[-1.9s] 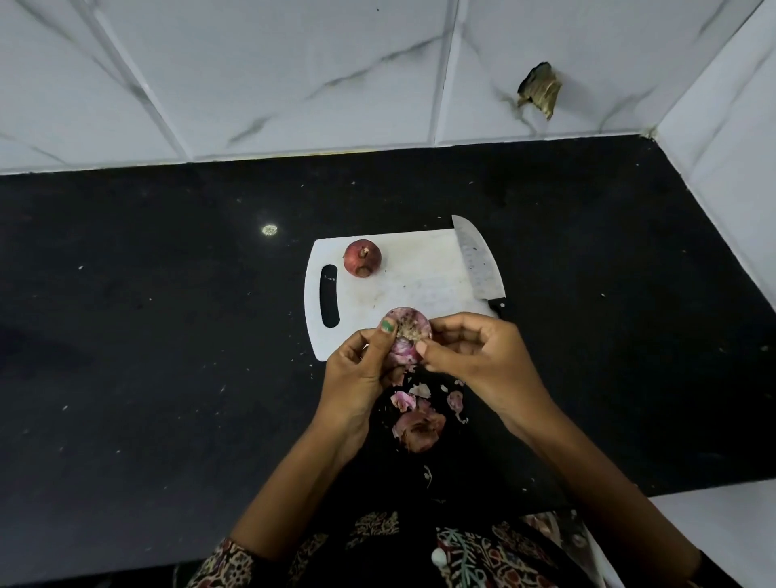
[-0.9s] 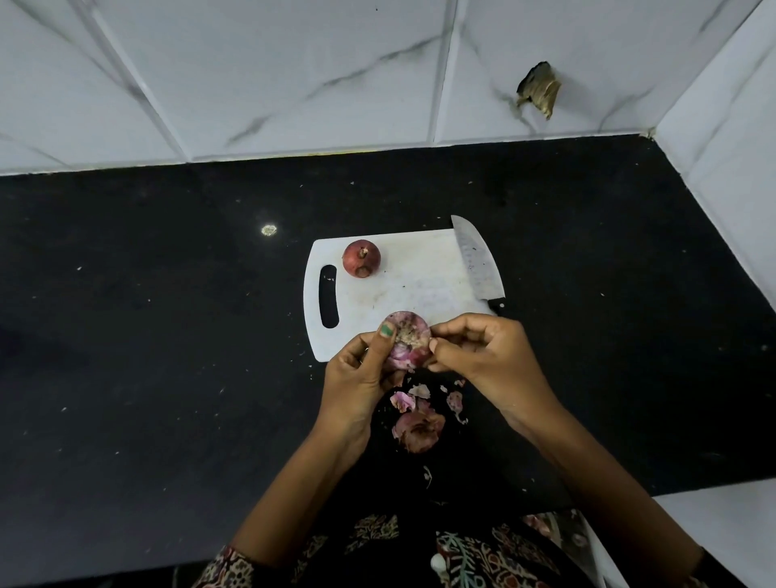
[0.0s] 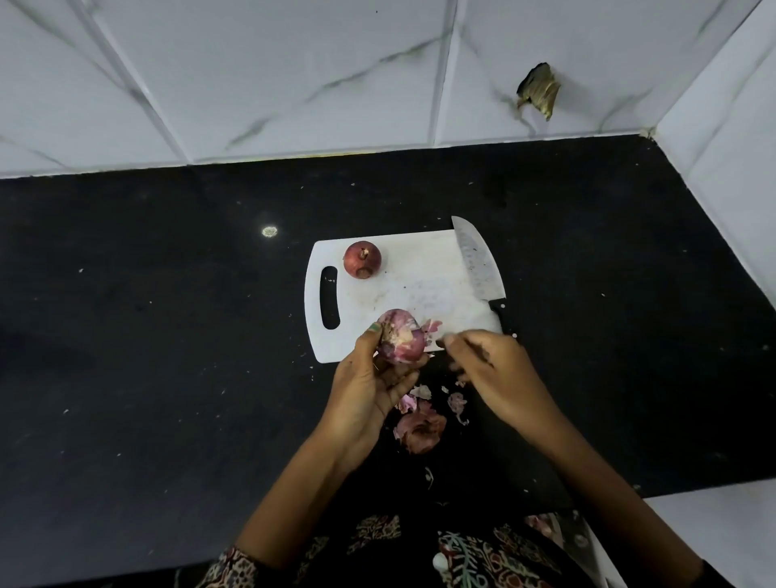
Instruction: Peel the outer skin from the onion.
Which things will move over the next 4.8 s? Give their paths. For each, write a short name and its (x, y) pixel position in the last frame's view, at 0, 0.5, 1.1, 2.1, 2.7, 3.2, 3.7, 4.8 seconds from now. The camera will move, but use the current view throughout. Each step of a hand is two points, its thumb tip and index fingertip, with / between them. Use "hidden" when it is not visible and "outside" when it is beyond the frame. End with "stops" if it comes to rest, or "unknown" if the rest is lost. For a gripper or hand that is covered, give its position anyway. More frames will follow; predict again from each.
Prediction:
partly peeled purple onion: (400, 337) (398, 348) (403, 344) (409, 353) (405, 349) (403, 351) (394, 344) (408, 344)
left hand: (383, 323)/(408, 330) (384, 322)/(415, 327) (391, 318)/(418, 330) (392, 317)/(419, 341) (390, 324)/(412, 336) (381, 320)/(429, 356) (373, 320)/(420, 339) (401, 326)/(423, 334)
right hand: (444, 336)/(442, 354) (430, 345)/(427, 344) (411, 347)/(410, 329) (425, 351)/(414, 341) (416, 339)/(419, 342) (444, 322)/(441, 326) (447, 339)/(436, 338) (415, 351)/(417, 329)

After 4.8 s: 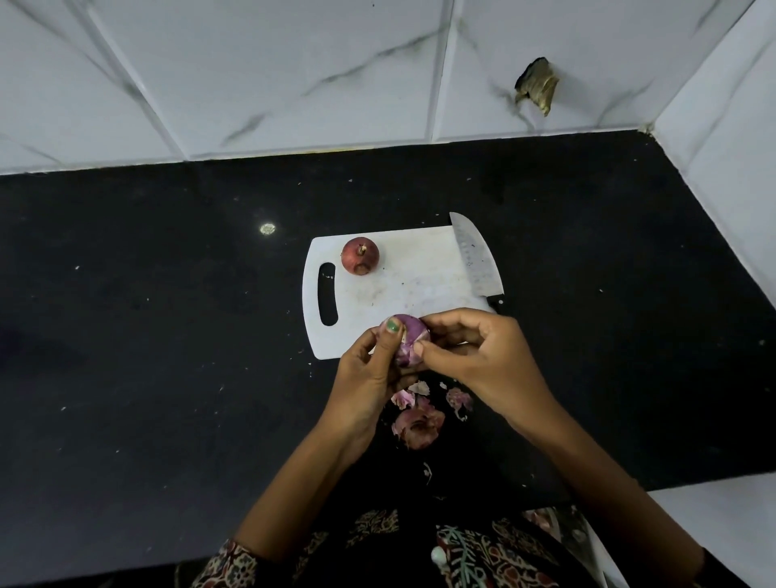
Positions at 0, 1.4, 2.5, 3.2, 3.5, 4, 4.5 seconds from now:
partly peeled purple onion: (406, 339) (405, 339) (391, 347) (394, 330) stops
left hand: (399, 321)/(420, 329) (398, 322)/(415, 329) (372, 314)/(416, 331) (394, 320)/(432, 328) (396, 318)/(420, 328) (392, 320)/(425, 326) (390, 318)/(416, 327)
right hand: (413, 346)/(414, 324) (413, 343)/(418, 326) (459, 316)/(454, 312) (405, 339)/(411, 320) (421, 333)/(421, 322) (425, 332)/(423, 322) (408, 342)/(419, 319)

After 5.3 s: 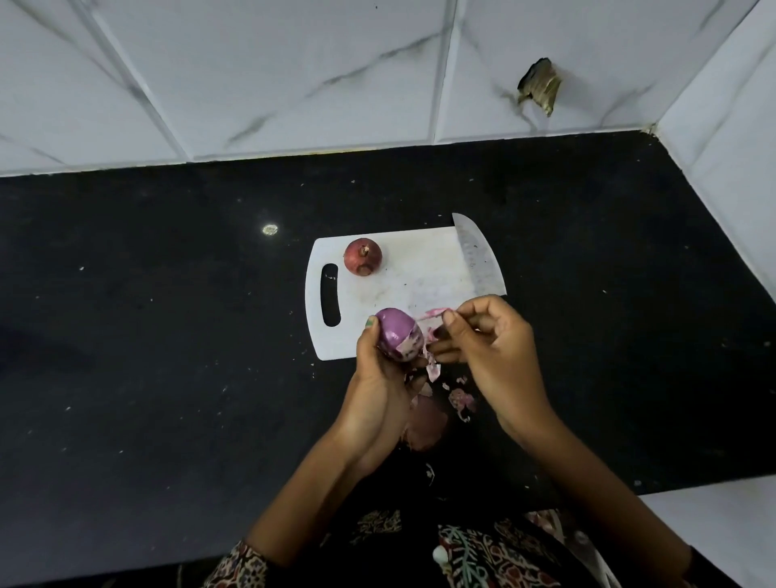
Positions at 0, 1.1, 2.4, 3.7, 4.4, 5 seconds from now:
left hand: (379, 320)/(430, 328) (383, 324)/(437, 346) (394, 329)/(441, 352) (400, 325)/(417, 333) (399, 329)/(418, 331) (395, 330)/(440, 342)
right hand: (446, 314)/(451, 319) (430, 340)/(425, 330) (429, 344)/(419, 334) (419, 334)/(422, 325) (434, 332)/(429, 327) (420, 334)/(430, 333)

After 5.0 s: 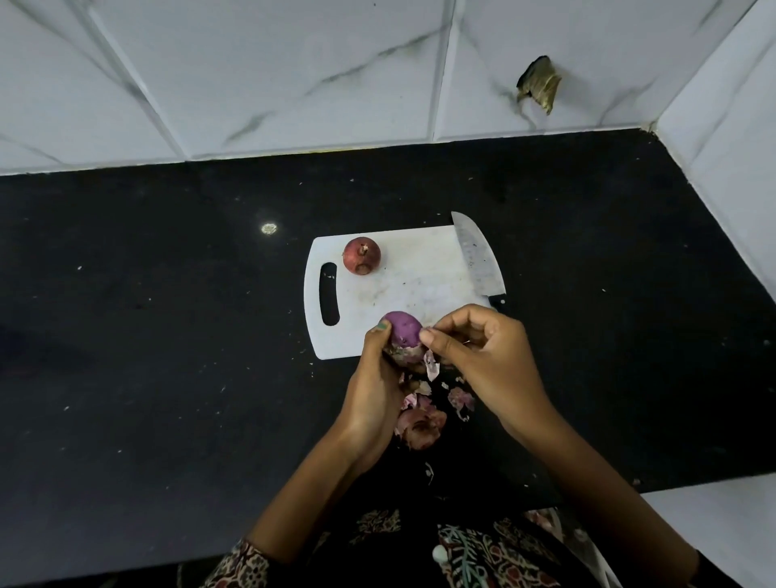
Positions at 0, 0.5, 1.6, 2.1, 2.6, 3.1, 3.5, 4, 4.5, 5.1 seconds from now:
partly peeled purple onion: (404, 337) (401, 337) (399, 337) (400, 337) (394, 336) (393, 339) (393, 344) (395, 347) (389, 349) (396, 352)
left hand: (393, 328)/(438, 340) (381, 322)/(431, 328) (381, 328)/(420, 332) (387, 328)/(419, 334) (377, 326)/(415, 332) (377, 325)/(420, 333) (379, 328)/(424, 339) (378, 332)/(412, 346) (369, 316)/(409, 333) (372, 316)/(423, 329)
right hand: (419, 333)/(429, 332) (427, 331)/(423, 326) (417, 345)/(415, 328) (411, 349)/(412, 330) (417, 341)/(422, 342) (427, 338)/(431, 339) (410, 345)/(410, 332) (419, 345)/(412, 338) (437, 328)/(444, 332) (404, 342)/(410, 334)

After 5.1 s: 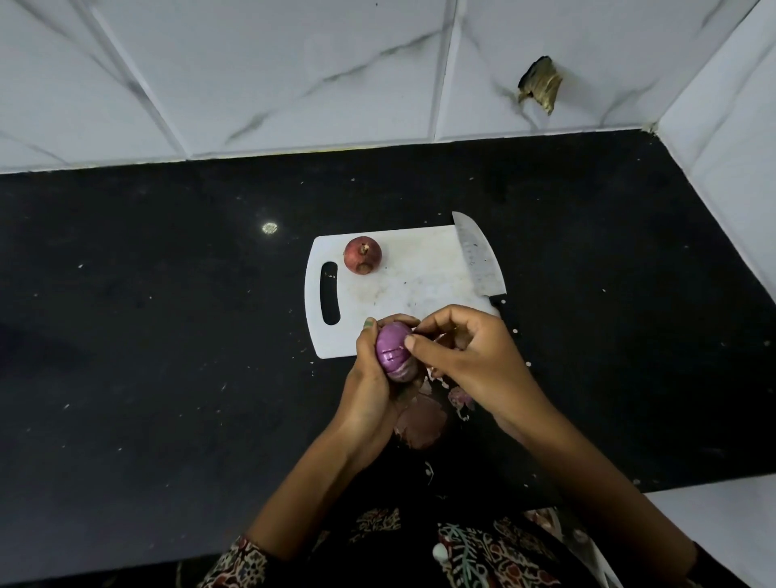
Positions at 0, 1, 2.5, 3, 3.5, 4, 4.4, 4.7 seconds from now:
partly peeled purple onion: (396, 352) (407, 329) (403, 325) (409, 329) (413, 332) stops
left hand: (373, 315)/(424, 329) (405, 323)/(415, 325) (398, 320)/(402, 316) (396, 321)/(413, 329) (398, 322)/(415, 320) (412, 327)/(427, 323) (405, 323)/(425, 320) (410, 325)/(424, 320)
right hand: (405, 342)/(410, 333) (427, 330)/(426, 313) (437, 321)/(437, 327) (447, 330)/(451, 340) (445, 325)/(435, 329) (434, 336)/(435, 323) (455, 331)/(446, 321) (428, 335)/(432, 318)

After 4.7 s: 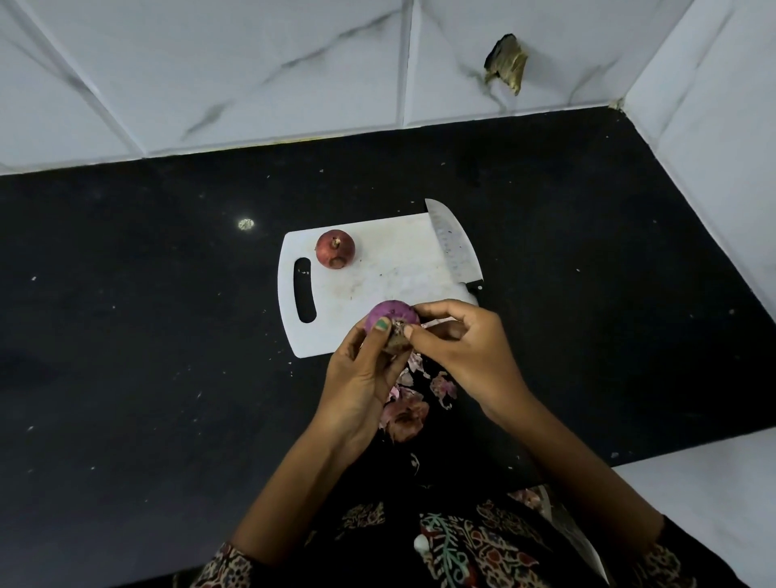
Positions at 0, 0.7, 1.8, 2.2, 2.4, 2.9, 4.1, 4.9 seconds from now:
left hand: (385, 320)/(400, 313) (385, 321)/(400, 319) (374, 317)/(394, 312) (369, 317)/(405, 312) (365, 316)/(401, 314) (368, 319)/(403, 312) (385, 325)/(402, 317) (392, 324)/(393, 306)
right hand: (403, 328)/(407, 310) (406, 330)/(409, 311) (405, 323)/(406, 313) (421, 331)/(410, 318) (400, 328)/(403, 314) (422, 331)/(410, 321) (416, 320)/(409, 317) (418, 325)/(408, 305)

